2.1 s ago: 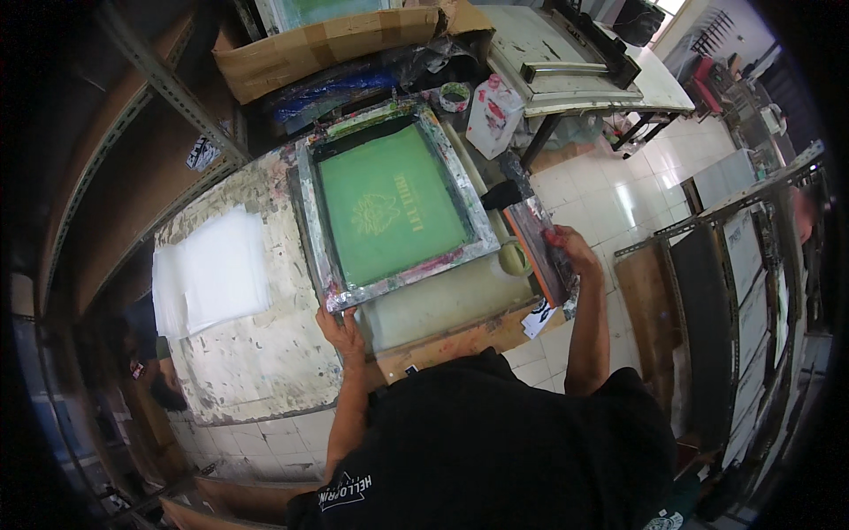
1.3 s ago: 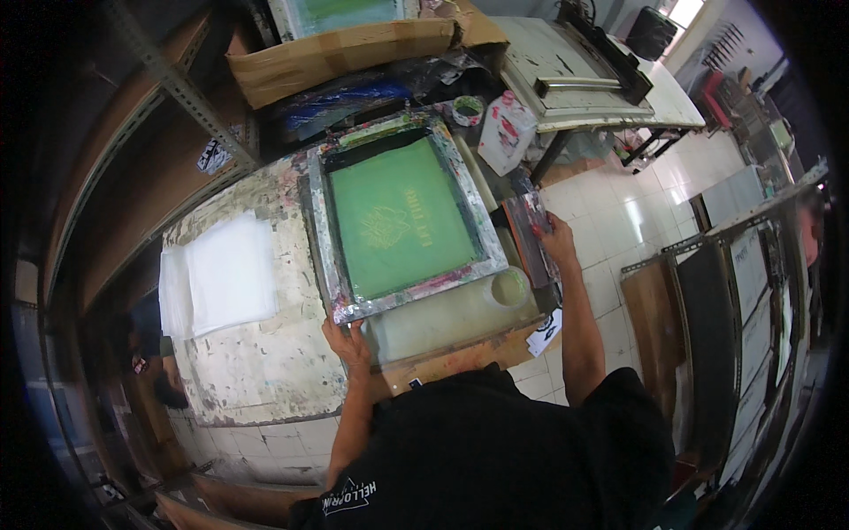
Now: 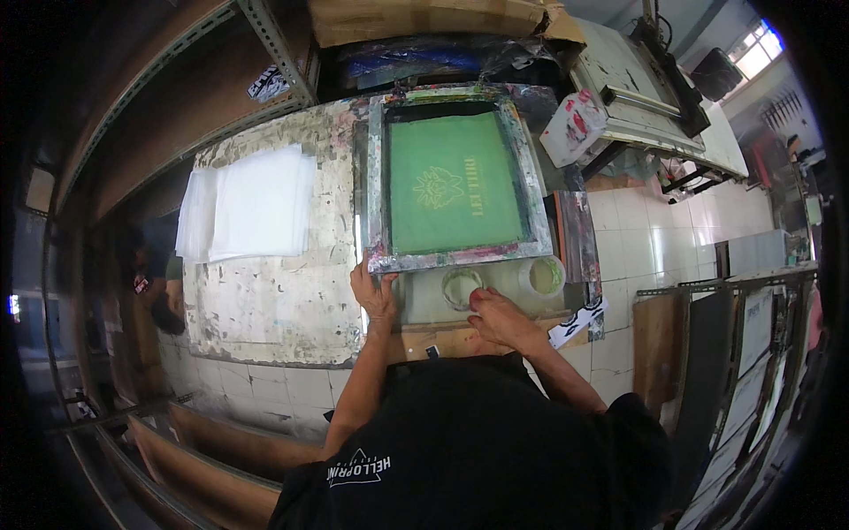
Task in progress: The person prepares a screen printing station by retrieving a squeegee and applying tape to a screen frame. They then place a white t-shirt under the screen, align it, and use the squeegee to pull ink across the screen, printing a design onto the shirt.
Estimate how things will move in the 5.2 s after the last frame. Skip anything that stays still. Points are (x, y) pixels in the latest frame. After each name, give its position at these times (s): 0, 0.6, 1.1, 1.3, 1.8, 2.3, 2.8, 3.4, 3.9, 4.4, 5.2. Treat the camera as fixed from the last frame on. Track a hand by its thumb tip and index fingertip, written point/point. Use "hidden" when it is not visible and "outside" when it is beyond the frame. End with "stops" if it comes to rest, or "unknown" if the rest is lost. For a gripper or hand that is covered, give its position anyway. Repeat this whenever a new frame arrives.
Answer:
squeegee with orange blade: (570, 236) (577, 231) (579, 235) (579, 235) (572, 229) (583, 238) (393, 240) (391, 249) stops
thick roll of clear tape: (543, 276) (543, 276) (534, 279) (533, 287) (534, 285) (528, 307) (375, 354) (359, 306) (459, 306) (457, 296) (476, 309)
left hand: (396, 270)/(366, 252) (384, 273)/(351, 255) (464, 308)/(457, 289) (498, 310)/(497, 282) (503, 297)/(504, 282) (507, 308)/(509, 299) (354, 333)/(353, 328) (335, 273)/(337, 275) (349, 222)/(342, 228) (351, 212)/(348, 212) (333, 198)/(328, 204)
right hand: (473, 321)/(475, 314) (568, 269)/(576, 258) (530, 312)/(531, 298) (557, 271)/(566, 260) (579, 246)/(594, 235) (584, 251)/(591, 231) (412, 273)/(398, 252) (371, 345)/(371, 295) (448, 331)/(468, 303) (449, 314)/(465, 290) (466, 305)/(486, 284)

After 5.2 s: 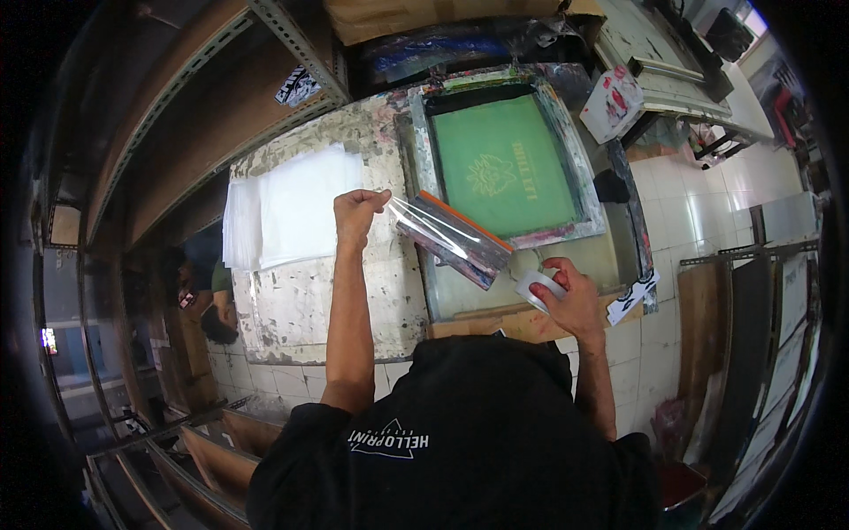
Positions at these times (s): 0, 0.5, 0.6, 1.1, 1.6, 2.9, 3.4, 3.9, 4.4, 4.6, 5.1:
left hand: (387, 194)/(381, 200) (398, 186)/(389, 195) (400, 187)/(392, 195) (403, 186)/(393, 196) (405, 188)/(396, 197) (408, 207)/(403, 216) (396, 205)/(398, 213) (413, 207)/(411, 210) (478, 240)/(474, 230) (510, 259)/(510, 249) (429, 217)/(430, 212)
right hand: (532, 287)/(548, 265) (529, 273)/(535, 269) (530, 271)/(531, 268) (528, 268)/(527, 269) (530, 269)/(528, 270) (521, 259)/(529, 259) stops

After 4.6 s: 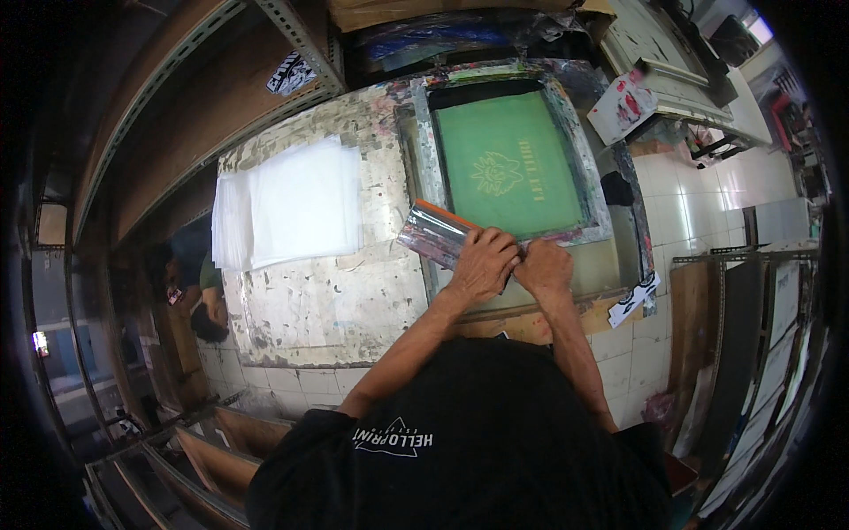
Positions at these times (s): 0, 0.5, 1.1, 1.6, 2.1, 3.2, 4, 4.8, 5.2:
squeegee with orange blade: (459, 244) (465, 247) (452, 244) (425, 242) (435, 244) (455, 243) (465, 247) stops
thick roll of clear tape: hidden hidden hidden (480, 237) (411, 200) (523, 302) (530, 301) (525, 309) (524, 310)
left hand: (516, 263)/(516, 253) (433, 217)/(434, 211) (472, 282)/(485, 227) (429, 257)/(433, 198) (400, 209)/(406, 210) (410, 217)/(400, 200) (472, 273)/(426, 197) stops
right hand: (524, 260)/(533, 256) (526, 258)/(534, 255) (528, 256)/(538, 257) (468, 270)/(501, 177) (417, 223)/(424, 177) (515, 270)/(516, 265) (519, 271)/(521, 268) (516, 275)/(519, 279) (518, 276)/(520, 278)

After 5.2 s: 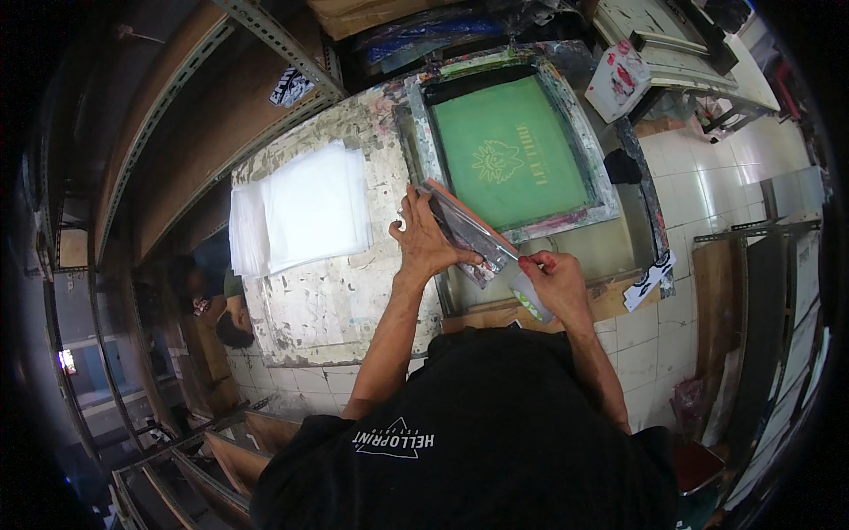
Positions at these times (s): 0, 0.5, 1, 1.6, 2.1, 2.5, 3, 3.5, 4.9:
squeegee with orange blade: (464, 235) (466, 234) (469, 235) (467, 235) (462, 234) (465, 234) (465, 233) (457, 237) outside
thick roll of clear tape: (533, 297) (534, 295) (534, 298) (532, 299) (531, 297) (532, 295) (532, 294) (534, 291) (767, 381)
left hand: (478, 263)/(424, 193) (477, 266)/(433, 191) (475, 267)/(435, 187) (475, 268)/(436, 187) (483, 256)/(460, 205) (468, 224)/(449, 197) (439, 185)/(419, 188) (489, 249)/(477, 219) outside
right hand: (524, 262)/(527, 264) (523, 262)/(528, 264) (523, 263)/(527, 266) (521, 265)/(527, 268) (515, 266)/(525, 266) (516, 264)/(524, 265) (515, 263)/(525, 265) (514, 263)/(523, 261) (758, 468)/(754, 478)

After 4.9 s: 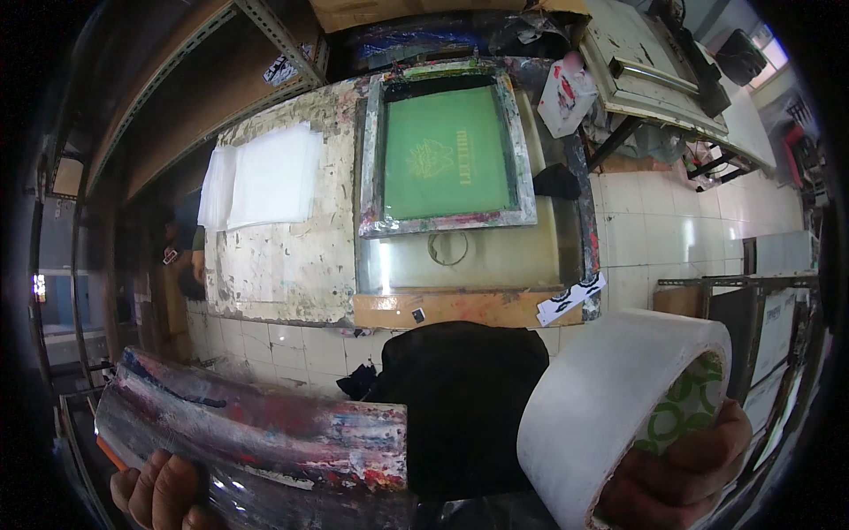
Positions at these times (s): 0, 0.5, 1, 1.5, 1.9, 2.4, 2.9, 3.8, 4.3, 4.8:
squeegee with orange blade: (259, 444) (261, 365) (331, 234) (334, 234) (353, 215) (362, 226) (444, 177) (457, 175) (433, 185) (449, 180)
thick roll of clear tape: (626, 413) (569, 225) (558, 243) stops
left hand: (230, 504)/(175, 498) (290, 388)/(212, 348) (367, 214)/(322, 223) (365, 217)/(330, 220) (331, 200)/(321, 201) (308, 137)/(319, 157) (387, 191)/(386, 200) (385, 226)/(381, 239) (327, 221)/(347, 240) (373, 216)/(381, 227)
right hand: outside (550, 234)/(565, 223) (474, 280)/(512, 242) (354, 233)/(388, 174) (386, 256)/(372, 229) (376, 233)/(373, 219) (463, 188)/(468, 168) (487, 179)/(492, 165) (462, 182)/(462, 173) (469, 181)/(472, 169)

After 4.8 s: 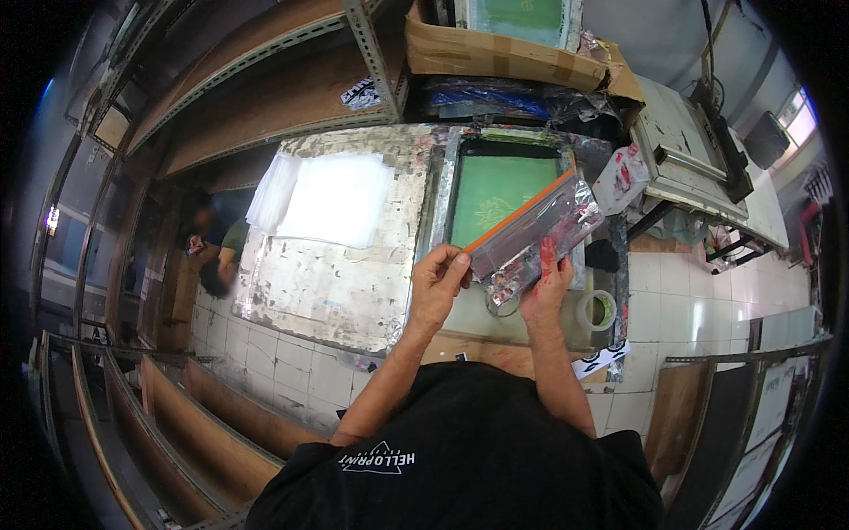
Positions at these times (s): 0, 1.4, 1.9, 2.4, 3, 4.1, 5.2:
squeegee with orange blade: (533, 238) (473, 236) (479, 248) (470, 256) (537, 195) (502, 149) (512, 161)
left hand: (465, 255)/(467, 267) (434, 249)/(430, 250) (442, 252)/(437, 256) (433, 194)/(438, 201) (481, 239)/(472, 249) (452, 293)/(432, 288) (453, 294)/(432, 288)
right hand: (547, 243)/(548, 233) (493, 291)/(513, 270) (497, 274)/(494, 236) (472, 261)/(479, 240) (551, 185)/(560, 181) (519, 158)/(512, 146) (516, 166)/(509, 153)

